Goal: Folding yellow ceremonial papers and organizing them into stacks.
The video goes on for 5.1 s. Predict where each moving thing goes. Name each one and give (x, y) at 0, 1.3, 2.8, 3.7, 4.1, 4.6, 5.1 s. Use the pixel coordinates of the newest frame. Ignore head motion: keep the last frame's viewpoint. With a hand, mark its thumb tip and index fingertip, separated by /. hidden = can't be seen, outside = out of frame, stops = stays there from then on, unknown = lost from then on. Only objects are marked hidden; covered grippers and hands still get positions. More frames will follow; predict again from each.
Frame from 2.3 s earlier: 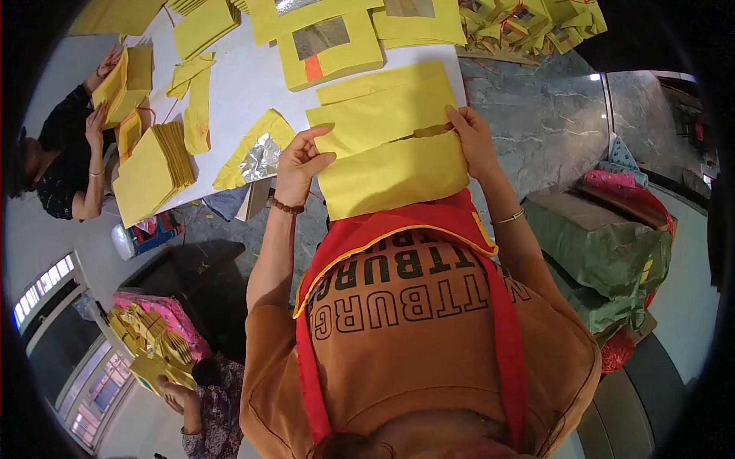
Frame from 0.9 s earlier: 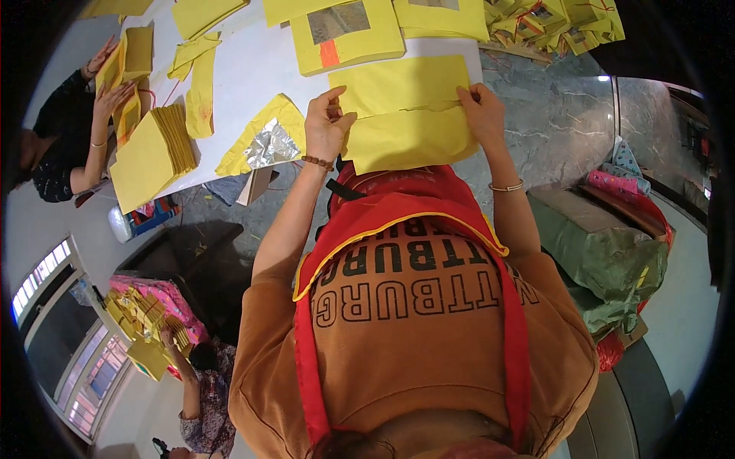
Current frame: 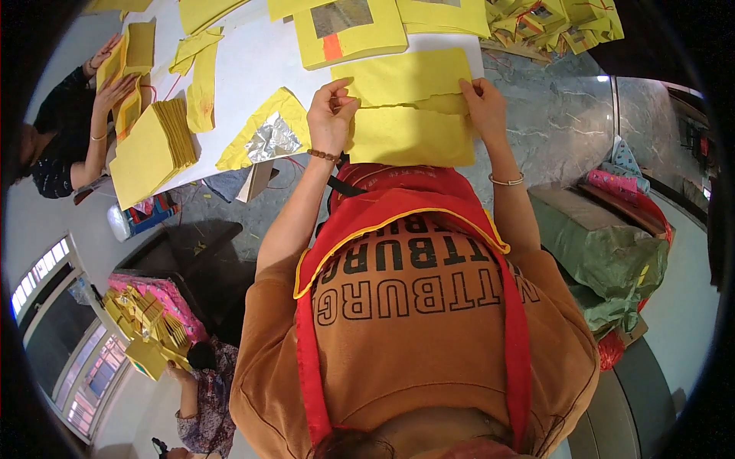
torn yellow paper half-sheet: (410, 137) (417, 166) (423, 130) (417, 131) (414, 133) stops
left hand: (357, 104)/(347, 83) (369, 182)/(371, 161) (373, 140)/(361, 122) (362, 108)/(347, 101) (356, 107)/(350, 110) (347, 108)/(343, 108) (350, 109)/(343, 113)
right hand: (463, 83)/(469, 88) (474, 169)/(470, 154) (472, 101)/(476, 94) (469, 101)/(469, 87) (468, 101)/(469, 88) (464, 99)/(466, 91) (452, 103)/(433, 89)

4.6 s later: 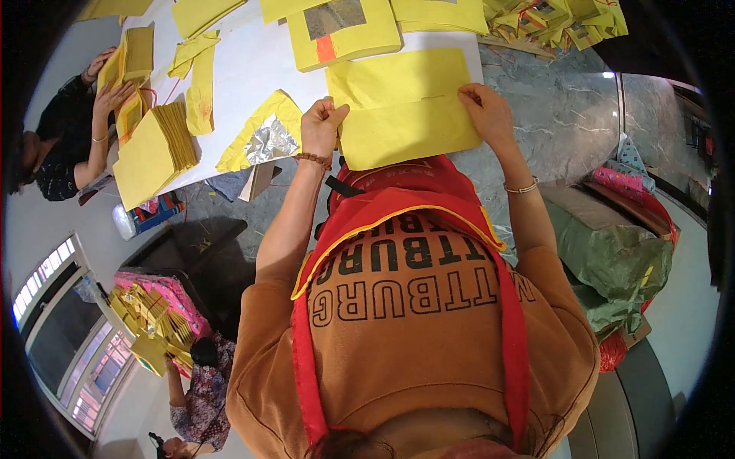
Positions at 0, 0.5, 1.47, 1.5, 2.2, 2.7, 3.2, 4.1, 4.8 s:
left hand: (344, 108)/(340, 109) (348, 109)/(340, 113) (346, 111)/(333, 103) (347, 111)/(333, 100) (337, 121)/(326, 102) (338, 116)/(339, 105) (352, 114)/(347, 121) (342, 106)/(335, 103) (383, 107)/(381, 82)
right hand: (462, 98)/(465, 89) (449, 102)/(429, 88) (444, 104)/(425, 93) (444, 104)/(425, 92) (450, 103)/(426, 92) (450, 102)/(427, 92) stops

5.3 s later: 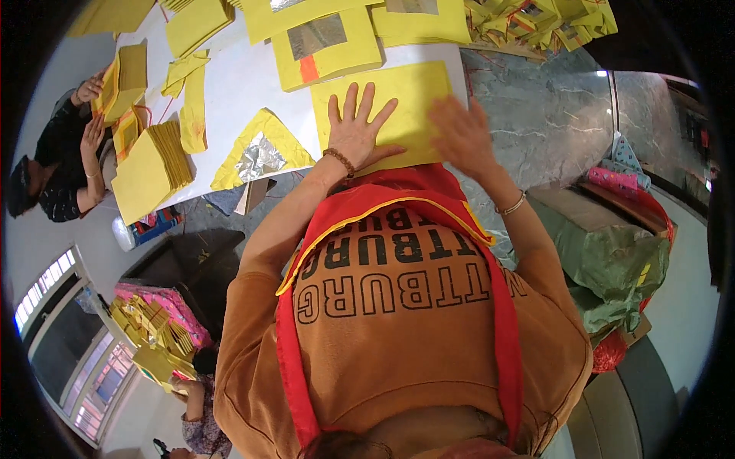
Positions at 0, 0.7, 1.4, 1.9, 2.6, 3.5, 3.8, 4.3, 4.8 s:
yellow sheet with silver foil square: (301, 7) (301, 7) (301, 7) (301, 7) outside (306, 67) (398, 127) (389, 128) (391, 129)
stack of yellow ceremonial papers: hidden hidden hidden hidden (372, 131) (372, 131) (372, 131) (388, 124) (392, 119)
left hand: (402, 151)/(396, 101) (398, 149)/(395, 101) (399, 166)/(395, 115) (390, 163)/(408, 129) (260, 16)/(236, 23) (318, 81)/(344, 89) (330, 134)/(349, 136) (316, 119)/(335, 118) (318, 118)/(334, 118)
right hand: (441, 132)/(436, 108) (436, 129)/(453, 100) (396, 128)/(401, 94) (402, 125)/(401, 94) (401, 124)/(402, 94) (405, 123)/(404, 95) (407, 126)/(407, 100) (412, 118)/(412, 91) (472, 88)/(475, 74)

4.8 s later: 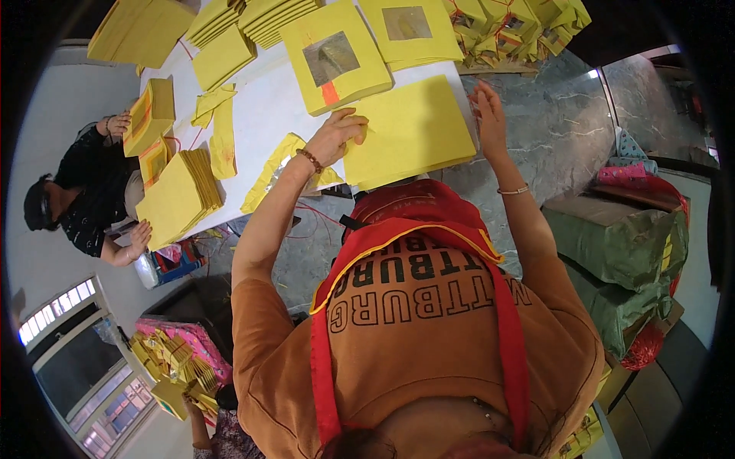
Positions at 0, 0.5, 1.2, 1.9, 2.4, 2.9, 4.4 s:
stack of yellow ceremonial papers: (407, 137) (401, 136) (399, 134) (412, 142) (420, 151) (419, 147) (412, 113)
left hand: (340, 142)/(355, 139) (343, 147)/(358, 142) (404, 178)/(420, 143) (416, 118)/(413, 88) (419, 115)/(421, 101) (404, 115)/(407, 101) (378, 106)/(386, 91)
right hand: (472, 99)/(472, 87) (449, 134)/(452, 114) (462, 128)/(468, 115) (437, 167)/(425, 168) (458, 154)/(448, 146) (461, 156)/(449, 151) (454, 136)/(451, 113)

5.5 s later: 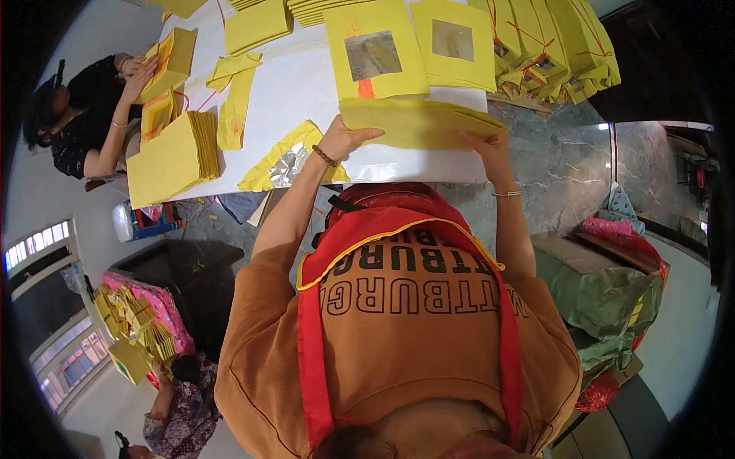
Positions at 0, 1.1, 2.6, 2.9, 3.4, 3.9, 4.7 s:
stack of yellow ceremonial papers: (421, 123) (437, 143) (429, 128) (428, 133) (428, 132) stops
left hand: (379, 134)/(382, 117) (386, 134)/(394, 127) (391, 120)/(403, 96) (397, 121)/(411, 107) (395, 114)/(396, 108) (391, 116)/(384, 110) (382, 113)/(379, 102)
right hand: (466, 132)/(468, 119) (514, 141)/(494, 121) (466, 147)/(469, 129) (463, 149)/(465, 132) (462, 148)/(465, 128) (464, 142)/(463, 129) (462, 133)/(459, 123)

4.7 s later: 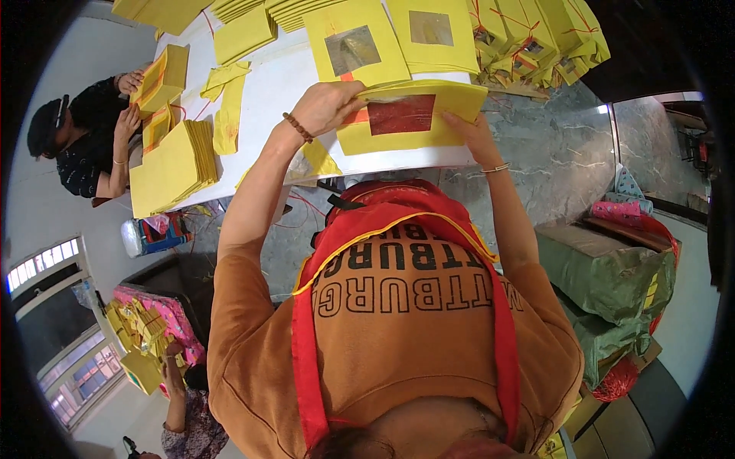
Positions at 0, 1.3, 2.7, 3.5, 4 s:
stack of yellow ceremonial papers: (407, 116) (405, 97) (410, 96) (409, 101) (406, 104)
left hand: (363, 101)/(360, 92) (357, 96)/(355, 68) (401, 93)/(410, 69) (418, 96)/(421, 80) (414, 95)/(424, 81)
right hand: (448, 114)/(444, 106) (451, 104)/(447, 97) (418, 107)/(412, 103) (413, 111)/(408, 103) (413, 113)/(409, 106)

